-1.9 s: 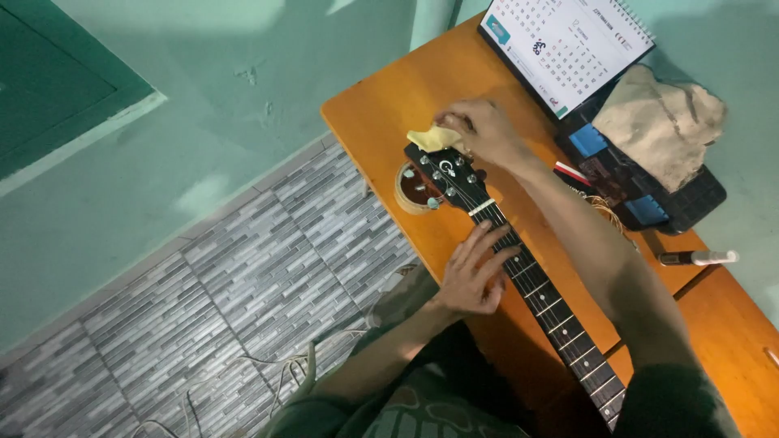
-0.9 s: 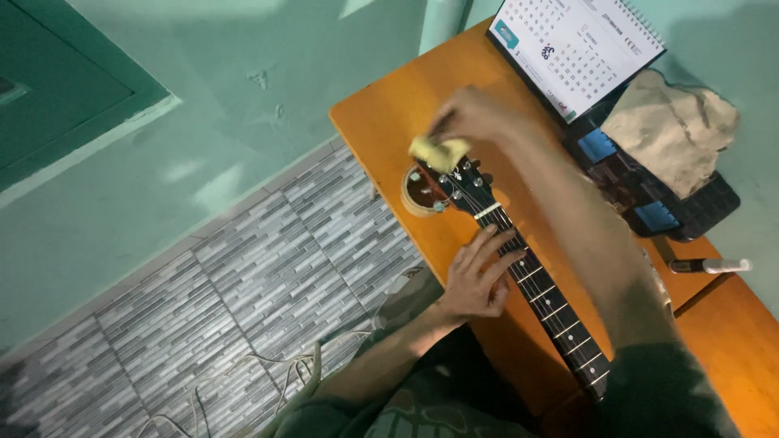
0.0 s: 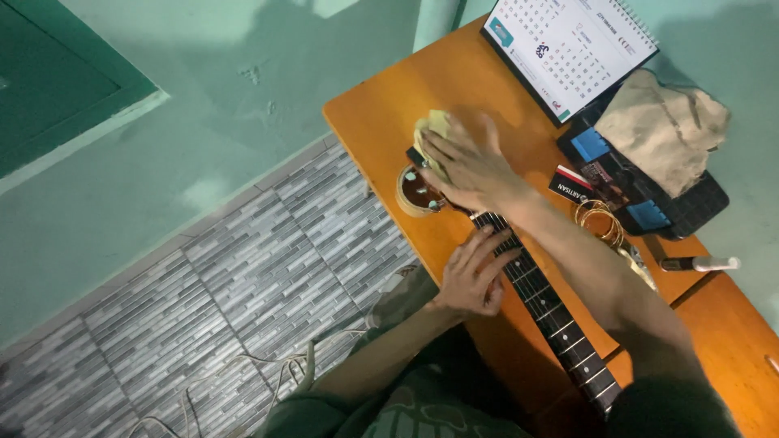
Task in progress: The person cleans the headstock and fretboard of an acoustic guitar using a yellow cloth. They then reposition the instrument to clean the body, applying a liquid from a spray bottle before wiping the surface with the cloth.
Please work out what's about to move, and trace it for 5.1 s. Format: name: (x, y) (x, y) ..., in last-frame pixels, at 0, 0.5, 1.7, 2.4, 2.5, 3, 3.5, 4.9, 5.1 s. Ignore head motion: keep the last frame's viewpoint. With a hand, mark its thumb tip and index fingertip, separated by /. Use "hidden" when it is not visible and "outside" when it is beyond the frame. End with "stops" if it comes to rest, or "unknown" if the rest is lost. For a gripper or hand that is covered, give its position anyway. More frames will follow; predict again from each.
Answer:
small yellow cleaning cloth: (433, 140) (414, 153) (437, 173) (412, 152) (428, 165) (399, 160) (403, 180) (443, 169) (432, 156)
left hand: (495, 276)/(524, 250) (494, 276)/(522, 249) (433, 172)/(447, 133) (406, 160)/(401, 137) (424, 177)/(424, 146) (397, 170)/(388, 155) (440, 179)/(417, 156) (458, 154)/(476, 124) (429, 163)/(448, 155)
right hand: (419, 173)/(426, 144) (408, 145)/(412, 162) (486, 246)/(492, 187) (490, 253)/(486, 194) stops

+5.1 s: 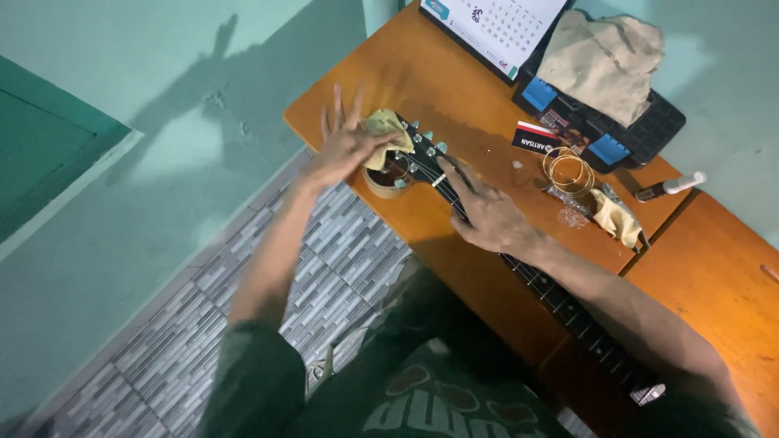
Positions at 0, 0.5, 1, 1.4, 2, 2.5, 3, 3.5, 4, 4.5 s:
small yellow cleaning cloth: (386, 135) (374, 147) (388, 169) (402, 170) (411, 192) (419, 187) (373, 174) (386, 169) (398, 179) (405, 182)
left hand: (382, 141)/(403, 131) (374, 161)/(378, 153) (395, 152)/(377, 162) (406, 157)/(387, 170) (406, 168)/(399, 183) (424, 176)/(404, 182) (374, 162)/(377, 165) (389, 155)/(377, 160) (411, 173)/(385, 170) (416, 177)/(390, 174)

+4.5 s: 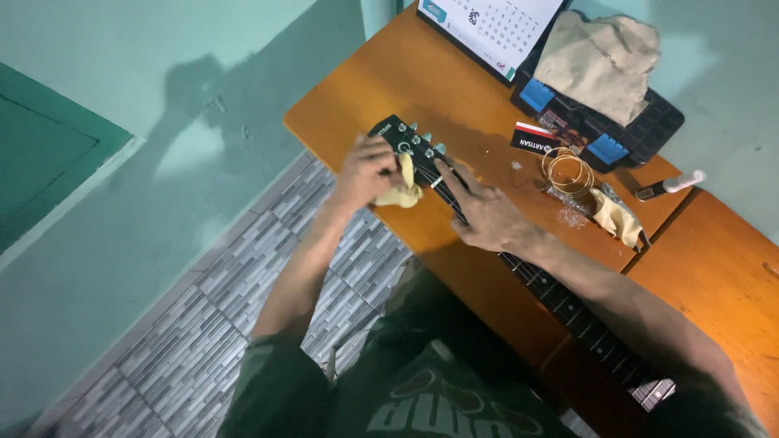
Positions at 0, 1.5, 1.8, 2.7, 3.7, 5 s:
small yellow cleaning cloth: (403, 184) (382, 179) (390, 184) (381, 177) (369, 159) (380, 117)
left hand: (414, 179)/(388, 176) (392, 155)/(377, 162) (399, 166)/(379, 165) (368, 140)/(361, 154) (363, 138)/(364, 140) (374, 141)/(382, 136)

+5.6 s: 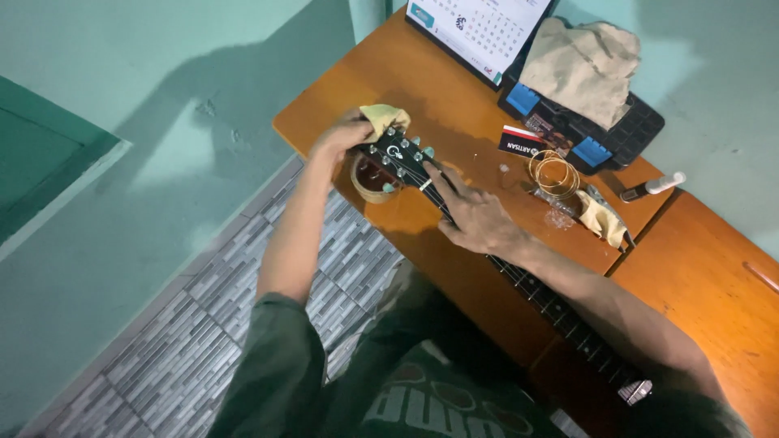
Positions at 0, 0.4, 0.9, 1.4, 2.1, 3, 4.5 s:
small yellow cleaning cloth: (383, 119) (362, 132) (350, 136) (375, 122) (388, 118) (338, 127) (390, 122)
left hand: (384, 128)/(384, 123) (370, 144)/(369, 144) (351, 153)/(356, 132) (345, 106)/(397, 114) (387, 111)/(395, 126) (333, 148)/(342, 128) (396, 118)/(403, 115)

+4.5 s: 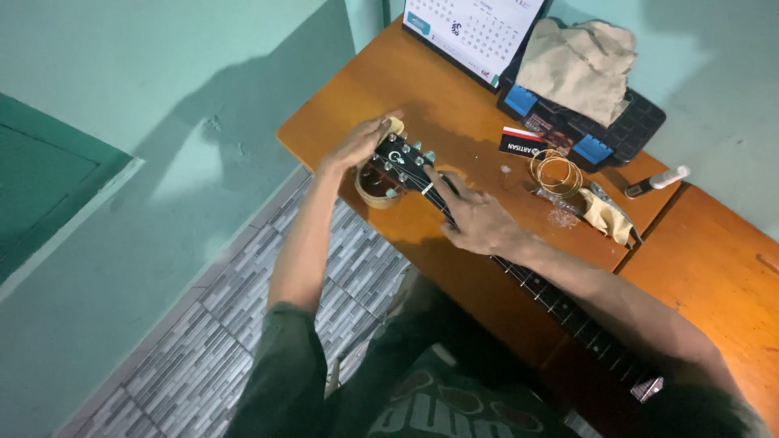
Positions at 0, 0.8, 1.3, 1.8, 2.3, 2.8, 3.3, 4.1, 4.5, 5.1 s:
small yellow cleaning cloth: (389, 129) (376, 141) (387, 136) (362, 175) (367, 158) (395, 139) (374, 148) (362, 195) (363, 156) (371, 172)
left hand: (395, 125)/(403, 121) (397, 118)/(405, 130) (406, 118)/(410, 113) (374, 144)/(381, 136) (383, 146)/(395, 135) (396, 123)/(403, 125) (383, 132)/(391, 129) (374, 164)/(382, 133) (359, 153)/(364, 151) (376, 164)/(380, 167)

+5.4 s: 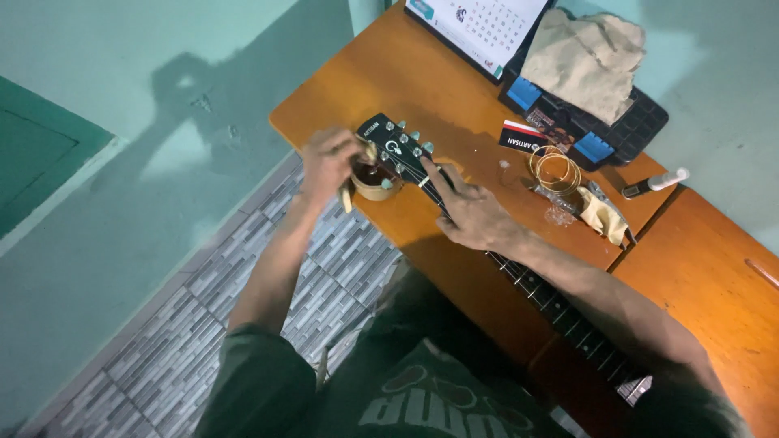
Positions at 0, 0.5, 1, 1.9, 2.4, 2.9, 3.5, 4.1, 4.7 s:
small yellow cleaning cloth: (359, 162) (359, 152) (363, 163) (347, 159) (352, 164) (385, 125) (487, 154) (412, 77) (413, 150)
left hand: (363, 151)/(359, 154) (362, 148)/(357, 148) (388, 166)/(384, 172) (346, 155)/(353, 124) (357, 133)/(355, 135) (386, 114)/(398, 111) (384, 112)/(385, 89) (357, 158)/(367, 137) (357, 156)/(365, 133)
right hand: (448, 220)/(425, 164) (449, 220)/(424, 163) (449, 221)/(424, 163) (453, 218)/(424, 159) (451, 223)/(423, 162) (452, 223)/(428, 163) (502, 129)/(509, 134) (426, 75)/(430, 73) (436, 154)/(434, 132)

